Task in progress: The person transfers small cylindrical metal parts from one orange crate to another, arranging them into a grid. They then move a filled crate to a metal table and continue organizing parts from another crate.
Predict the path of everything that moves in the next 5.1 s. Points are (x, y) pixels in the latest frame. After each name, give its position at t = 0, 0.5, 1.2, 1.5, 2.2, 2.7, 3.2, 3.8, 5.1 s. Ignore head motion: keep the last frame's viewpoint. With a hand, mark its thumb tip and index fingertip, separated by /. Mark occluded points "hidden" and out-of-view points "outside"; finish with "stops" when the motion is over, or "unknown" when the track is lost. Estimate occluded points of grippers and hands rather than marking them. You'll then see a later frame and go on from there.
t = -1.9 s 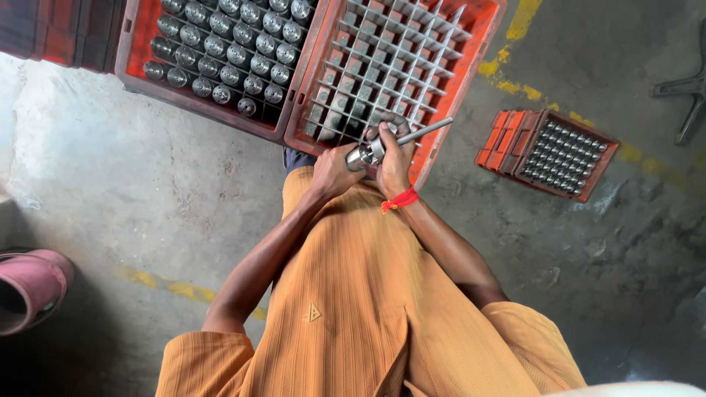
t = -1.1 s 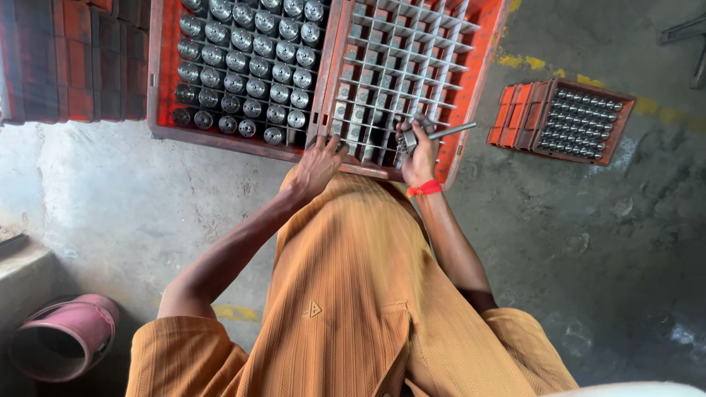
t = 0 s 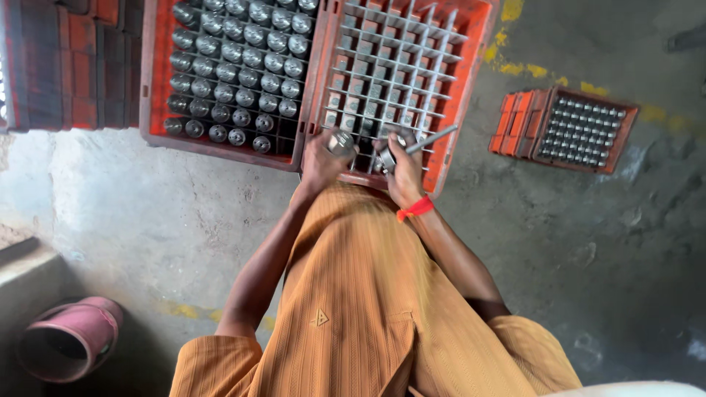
metal gauge tool with long rod handle: (408, 150) (398, 149) (419, 159) (404, 154) (391, 143) (419, 147) (432, 166) (403, 170) (422, 161)
shiny steel cylinder: (341, 144) (368, 169) (329, 139) stops
shiny steel cylinder: (288, 108) (288, 108) (288, 108) (291, 107) (349, 163) (351, 160) (333, 119) stops
shiny steel cylinder: (290, 87) (290, 87) (290, 87) (290, 87) (290, 87) (290, 87) (290, 87) (272, 95) (337, 100)
left hand: (356, 147)/(342, 133) (376, 185)/(368, 169) (303, 137)/(315, 123) (305, 118)/(291, 96) (354, 173)/(350, 159) (353, 170)/(349, 145) (302, 112)/(313, 106) (293, 105)/(287, 95) (317, 99)/(335, 84)
right hand: (392, 137)/(392, 130) (379, 138)/(378, 132) (418, 139)/(409, 135) (397, 135)/(383, 144) (374, 132)/(377, 126) (404, 129)/(405, 123) (436, 145)/(425, 145) (394, 155)/(386, 154) (415, 138)/(414, 134)

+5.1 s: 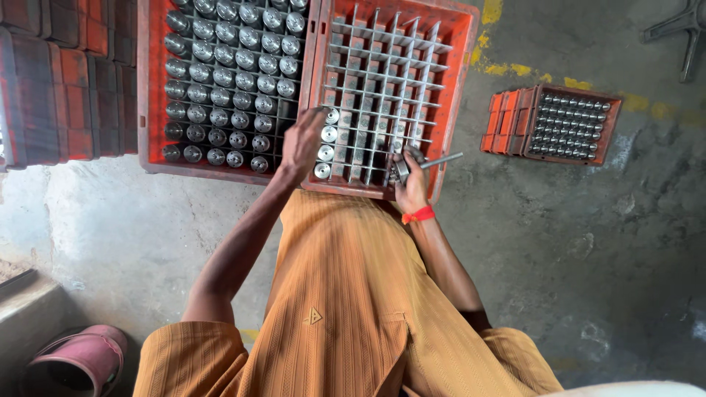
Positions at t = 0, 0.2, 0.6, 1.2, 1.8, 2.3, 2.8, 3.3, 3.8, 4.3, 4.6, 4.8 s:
metal gauge tool with long rod handle: (417, 167) (421, 172) (409, 177) (390, 159) (427, 155) (416, 167) (400, 160) (390, 156) (458, 149) (432, 180) (426, 183) (412, 175)
shiny steel cylinder: (286, 88) (286, 88) (269, 82) (360, 176) (332, 98) stops
shiny steel cylinder: (288, 66) (288, 66) (288, 66) (288, 66) (288, 66) (290, 64) (316, 122) (363, 176) (337, 79) stops
shiny steel cylinder: (291, 45) (291, 45) (291, 45) (291, 45) (291, 45) (291, 45) (291, 45) (291, 45) (291, 45) (291, 45) (294, 44) (286, 81)
left hand: (310, 114)/(327, 99) (291, 94)/(283, 74) (276, 97)/(273, 71) (369, 189)/(361, 176) (328, 99)/(341, 80) (300, 70)/(283, 46) (338, 126)/(323, 108) (372, 193)/(364, 180) (335, 90)/(339, 63) (300, 49)/(287, 24) (309, 51)/(288, 27) (318, 84)/(310, 84)
right hand: (409, 145)/(407, 141) (418, 149)/(405, 154) (400, 161)/(393, 161) (370, 144)/(371, 138) (414, 135)/(415, 132) (402, 150)/(402, 144) (383, 148)/(384, 142) (368, 146)/(366, 140) (448, 124)/(449, 122) (422, 160)/(423, 155) (415, 163)/(415, 158) (398, 160)/(399, 154)

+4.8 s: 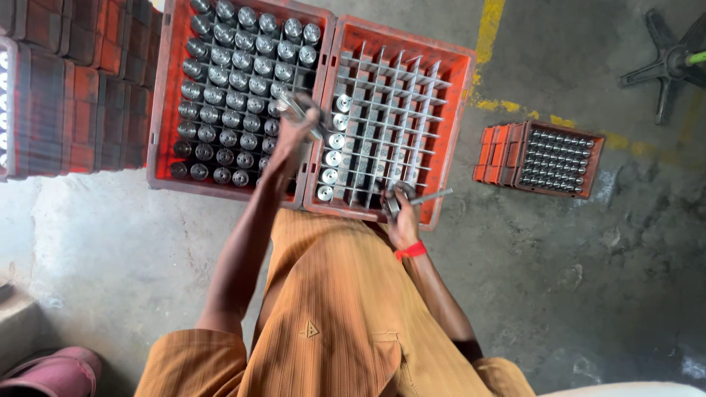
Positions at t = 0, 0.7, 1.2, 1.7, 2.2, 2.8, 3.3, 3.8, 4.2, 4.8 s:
metal gauge tool with long rod handle: (409, 202) (394, 179) (432, 188) (422, 214) (409, 200) (396, 184) (434, 193) (425, 223) (421, 235) (395, 179)
shiny steel cylinder: (296, 109) (368, 199) (345, 82) stops
shiny steel cylinder: (308, 55) (308, 55) (308, 55) (308, 56) (329, 137) (370, 202) (346, 64) stops
shiny steel cylinder: (312, 33) (312, 33) (312, 33) (312, 33) (312, 33) (312, 33) (312, 33) (312, 33) (301, 39) (360, 200)
left hand: (324, 113)/(316, 112) (376, 217)/(368, 200) (339, 91)/(351, 74) (317, 62)/(303, 36) (348, 145)/(342, 145) (376, 221)/(370, 208) (339, 73)/(354, 47) (310, 50)/(303, 11) (311, 47)/(291, 25) (365, 211)/(357, 199)
right hand: (396, 187)/(397, 181) (378, 170)/(376, 163) (422, 166)/(425, 163) (412, 197)/(413, 190) (397, 187)/(398, 180) (378, 174)/(378, 168) (425, 174)/(428, 168) (416, 206)/(418, 200) (411, 218)/(414, 212) (377, 167)/(379, 162)

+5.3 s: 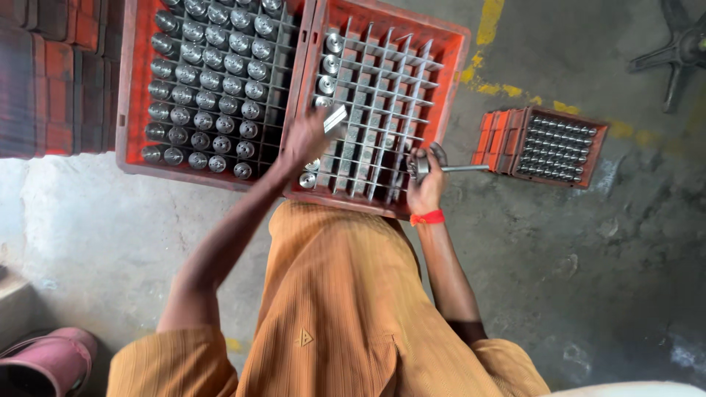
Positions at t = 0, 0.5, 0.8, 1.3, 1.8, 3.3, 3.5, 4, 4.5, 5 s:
metal gauge tool with long rod handle: (439, 168) (423, 193) (416, 191) (401, 192) (400, 167) (412, 194) (408, 191) (388, 189) (385, 189) (423, 183)
shiny steel cylinder: (334, 119) (338, 21) stops
shiny steel cylinder: (243, 170) (243, 170) (243, 170) (225, 167) (342, 182) (326, 184) stops
shiny steel cylinder: (245, 150) (245, 150) (245, 150) (245, 150) (245, 150) (245, 150) (245, 150) (266, 145) (356, 204) (326, 166)
left hand: (345, 127)/(333, 105) (311, 93)/(318, 80) (245, 171)/(230, 154) (243, 176)/(224, 158) (353, 189)/(342, 174) (278, 172)/(283, 166) (260, 159)/(246, 142) (297, 157)/(286, 147) (365, 221)/(354, 207) (312, 182)/(327, 164)
right hand: (427, 149)/(430, 142) (425, 174)/(417, 170) (411, 172)/(396, 176) (391, 175)/(380, 179) (388, 154)/(382, 150) (407, 176)/(404, 171) (400, 173)/(397, 169) (377, 174)/(376, 168) (366, 174)/(365, 167) (414, 166)/(416, 160)

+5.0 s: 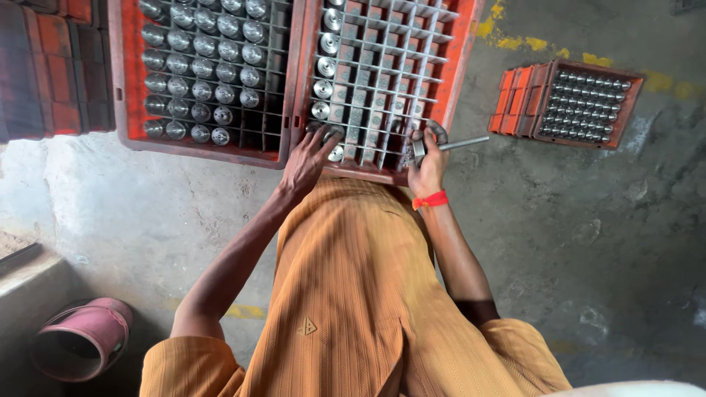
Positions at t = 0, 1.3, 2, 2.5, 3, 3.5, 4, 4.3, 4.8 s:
metal gauge tool with long rod handle: (438, 147) (395, 150) (425, 154) (414, 153) (398, 131) (411, 138) (426, 149) (418, 152) (405, 150)
shiny steel cylinder: (249, 98) (361, 166) (342, 113) stops
shiny steel cylinder: (250, 76) (250, 76) (250, 76) (250, 72) (343, 147) (365, 161) (344, 90) stops
shiny steel cylinder: (252, 54) (252, 54) (252, 54) (252, 54) (252, 54) (252, 54) (252, 54) (252, 54) (282, 79)
left hand: (321, 151)/(336, 131) (365, 181)/(361, 169) (313, 129)/(330, 110) (268, 82)/(247, 64) (352, 153)/(342, 135) (375, 177)/(365, 152) (320, 95)/(331, 86) (275, 54)/(252, 29) (313, 96)/(300, 85)
right hand: (428, 129)/(430, 122) (376, 131)/(376, 127) (415, 133)/(417, 126) (403, 133)/(402, 127) (380, 116)/(381, 110) (396, 123)/(397, 116) (415, 129)/(415, 121) (407, 132)/(406, 124) (391, 136)/(392, 128)

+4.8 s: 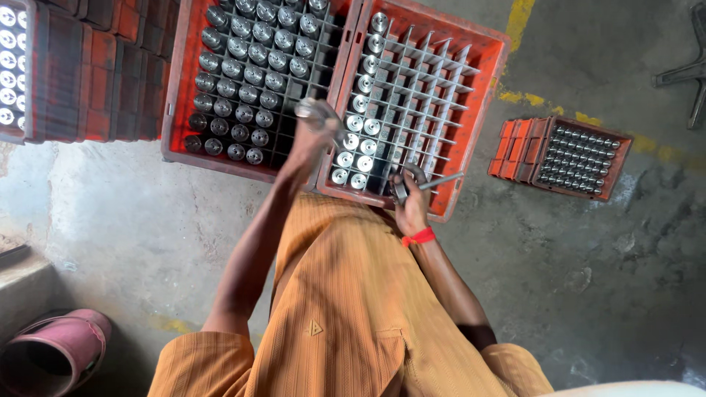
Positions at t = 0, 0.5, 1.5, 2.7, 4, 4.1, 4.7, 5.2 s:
metal gauge tool with long rod handle: (418, 186) (407, 180) (436, 192) (411, 168) (428, 194) (420, 186) (406, 175) (457, 177)
shiny steel cylinder: (316, 112) (375, 192) (379, 109) stops
shiny steel cylinder: (299, 67) (299, 67) (299, 65) (380, 190) (385, 91) stops
shiny steel cylinder: (304, 47) (304, 47) (304, 47) (304, 47) (289, 55) (301, 95) (377, 193) (382, 72)
left hand: (341, 130)/(330, 119) (380, 205)/(375, 194) (311, 71)/(293, 45) (384, 206)/(376, 187) (294, 72)/(297, 55) (322, 101)/(322, 94) (384, 211)/(378, 199) (379, 84)/(400, 55)
right hand: (406, 172)/(407, 165) (391, 162)/(389, 158) (427, 172)/(428, 166) (397, 156)/(395, 148) (418, 172)/(420, 166) (409, 169)/(412, 161) (387, 162)/(386, 156) (448, 154)/(451, 147)

